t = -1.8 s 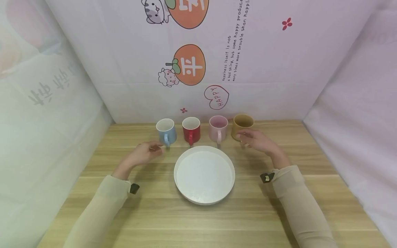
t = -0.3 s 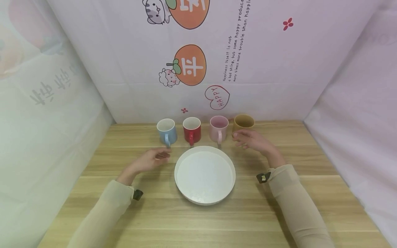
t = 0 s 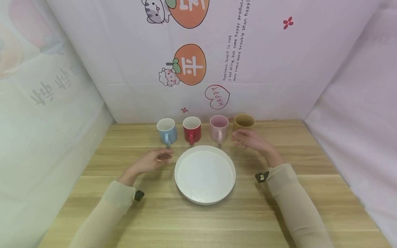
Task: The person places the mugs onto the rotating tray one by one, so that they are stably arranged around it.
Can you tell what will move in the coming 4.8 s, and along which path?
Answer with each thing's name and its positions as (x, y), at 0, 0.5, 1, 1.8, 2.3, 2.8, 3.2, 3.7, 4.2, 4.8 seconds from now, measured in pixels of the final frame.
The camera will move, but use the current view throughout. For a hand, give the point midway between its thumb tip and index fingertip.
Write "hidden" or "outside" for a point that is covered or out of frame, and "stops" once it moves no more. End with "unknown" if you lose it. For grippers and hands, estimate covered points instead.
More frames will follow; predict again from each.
left hand: (175, 157) (177, 159) (179, 161) (179, 162) stops
right hand: (236, 134) (234, 135) (233, 134) (230, 133) (228, 133) (225, 133) (223, 136) stops

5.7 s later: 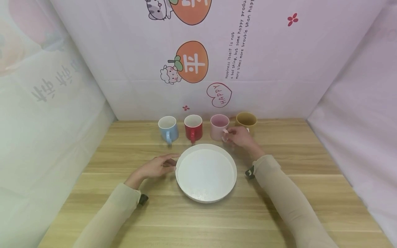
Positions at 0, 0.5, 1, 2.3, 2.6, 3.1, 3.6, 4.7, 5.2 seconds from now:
pink mug: (220, 127) (219, 127) (218, 128) (217, 129) (215, 130) (210, 133) (204, 141) (195, 151) (192, 153)
right hand: (228, 135) (229, 135) (228, 135) (229, 137) (228, 139) (223, 142) (219, 149) (213, 159) (211, 159)

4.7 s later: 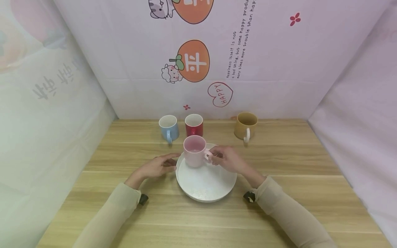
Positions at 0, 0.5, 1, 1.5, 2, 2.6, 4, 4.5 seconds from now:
pink mug: (195, 151) (193, 153) (192, 154) (192, 154) (193, 153) (192, 154) (189, 157) (189, 157)
right hand: (213, 159) (212, 159) (210, 159) (211, 153) (211, 151) (210, 149) (224, 138) (227, 137)

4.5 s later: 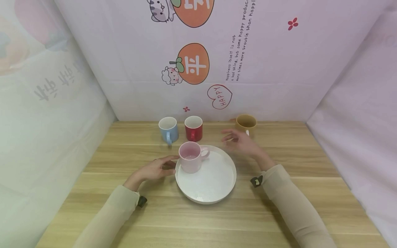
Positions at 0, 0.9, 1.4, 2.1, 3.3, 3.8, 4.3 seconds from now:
right hand: (227, 138) (234, 137) (238, 135) (246, 133) (254, 134) stops

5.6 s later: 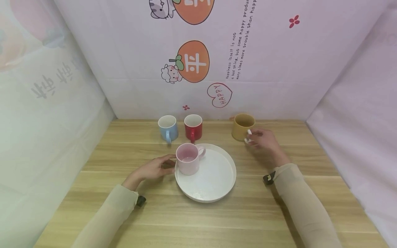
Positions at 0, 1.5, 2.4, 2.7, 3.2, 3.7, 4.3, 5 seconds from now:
mustard yellow mug with white handle: (243, 127) (242, 126) (238, 128) (237, 129) (233, 131) (230, 133) (225, 140) (218, 149)
right hand: (252, 135) (253, 135) (250, 138) (249, 139) (247, 141) (245, 144) (242, 151) (235, 159)

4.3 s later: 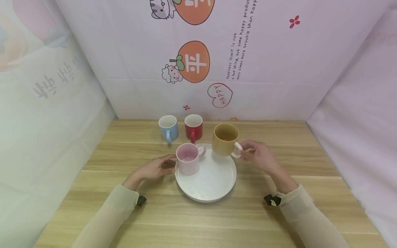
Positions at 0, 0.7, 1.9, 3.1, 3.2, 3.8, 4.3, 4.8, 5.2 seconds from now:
mustard yellow mug with white handle: (225, 140) (218, 149) (212, 151) stops
right hand: (242, 151) (236, 159) (229, 161) (230, 157) (230, 157) (230, 154) stops

